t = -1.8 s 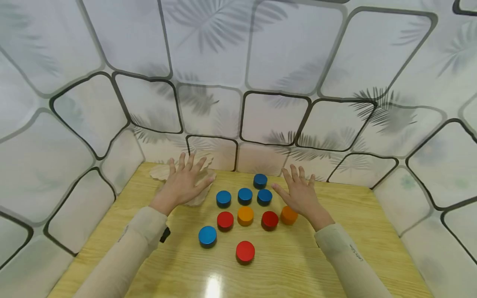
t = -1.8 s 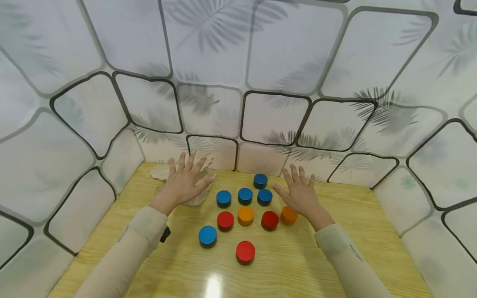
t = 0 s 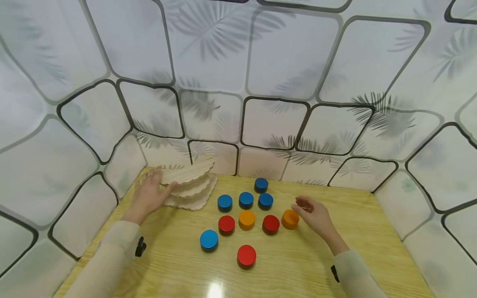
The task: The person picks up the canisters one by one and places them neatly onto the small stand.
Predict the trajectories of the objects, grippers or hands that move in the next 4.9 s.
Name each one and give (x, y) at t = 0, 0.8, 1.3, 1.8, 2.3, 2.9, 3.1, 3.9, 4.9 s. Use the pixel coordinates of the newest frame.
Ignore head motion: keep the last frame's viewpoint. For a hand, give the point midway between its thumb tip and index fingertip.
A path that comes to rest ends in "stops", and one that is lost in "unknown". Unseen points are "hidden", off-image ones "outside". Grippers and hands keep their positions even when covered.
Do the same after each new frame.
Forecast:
orange round canister: (290, 219) (290, 219) (290, 219) (291, 219) (287, 211) (261, 194) (252, 189) (217, 178) (191, 169)
right hand: (294, 201) (293, 216) (291, 217) (291, 218) (286, 210) (260, 193) (250, 189) (215, 179) (189, 170)

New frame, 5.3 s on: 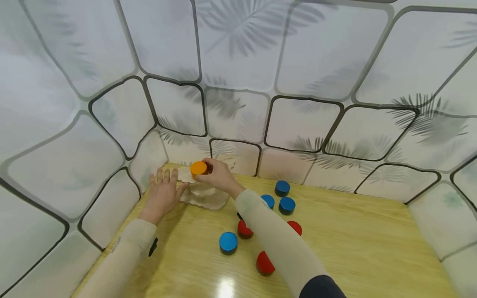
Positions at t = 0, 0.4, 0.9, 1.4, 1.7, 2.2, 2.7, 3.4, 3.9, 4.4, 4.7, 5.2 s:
orange round canister: (198, 170) (193, 168) (188, 167) stops
right hand: (197, 171) (191, 170) (187, 167) (185, 167) (185, 166) (197, 167) (212, 174) (252, 183) (273, 196) (293, 212) (298, 219) (298, 225)

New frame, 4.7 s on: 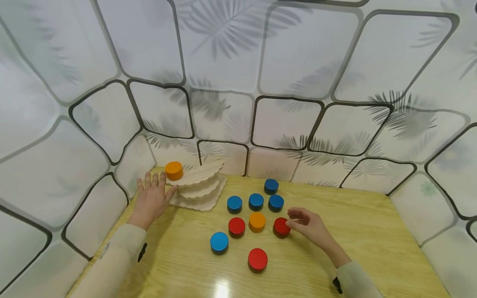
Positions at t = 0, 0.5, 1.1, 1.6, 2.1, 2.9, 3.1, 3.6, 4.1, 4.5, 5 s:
red round canister: (281, 227) (281, 227) (282, 227) (282, 227) (282, 226) (273, 210) (268, 206) (252, 197) (235, 187) (225, 182) (211, 176)
right hand: (287, 216) (287, 221) (285, 223) (282, 226) (282, 226) (273, 210) (267, 205) (251, 196) (234, 186) (224, 182) (211, 176)

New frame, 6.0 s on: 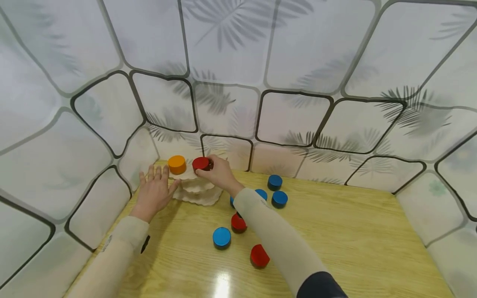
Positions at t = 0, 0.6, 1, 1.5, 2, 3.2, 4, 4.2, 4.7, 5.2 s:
right hand: (200, 166) (198, 164) (197, 164) (197, 164) (209, 164) (253, 194) (259, 210) (259, 212) (259, 215) (258, 216)

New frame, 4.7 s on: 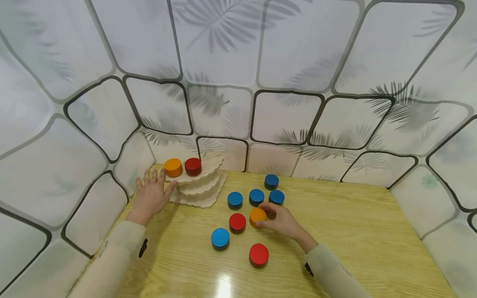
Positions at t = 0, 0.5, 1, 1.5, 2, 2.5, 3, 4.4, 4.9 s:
orange round canister: (258, 218) (258, 218) (258, 216) (252, 206) (243, 193) (236, 185) (229, 177) (213, 165) (209, 164)
right hand: (257, 214) (256, 216) (256, 215) (250, 207) (241, 193) (234, 183) (226, 177) (211, 166) (207, 165)

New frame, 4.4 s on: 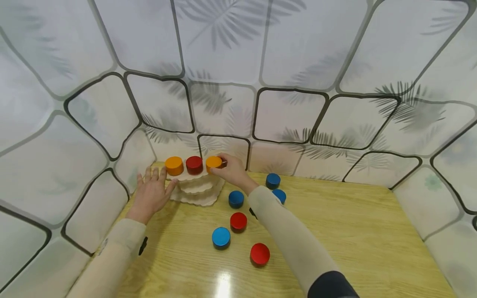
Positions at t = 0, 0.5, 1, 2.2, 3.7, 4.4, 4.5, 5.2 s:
right hand: (212, 165) (209, 163) (206, 163) (211, 159) (235, 201) (237, 214) (238, 216) (238, 221)

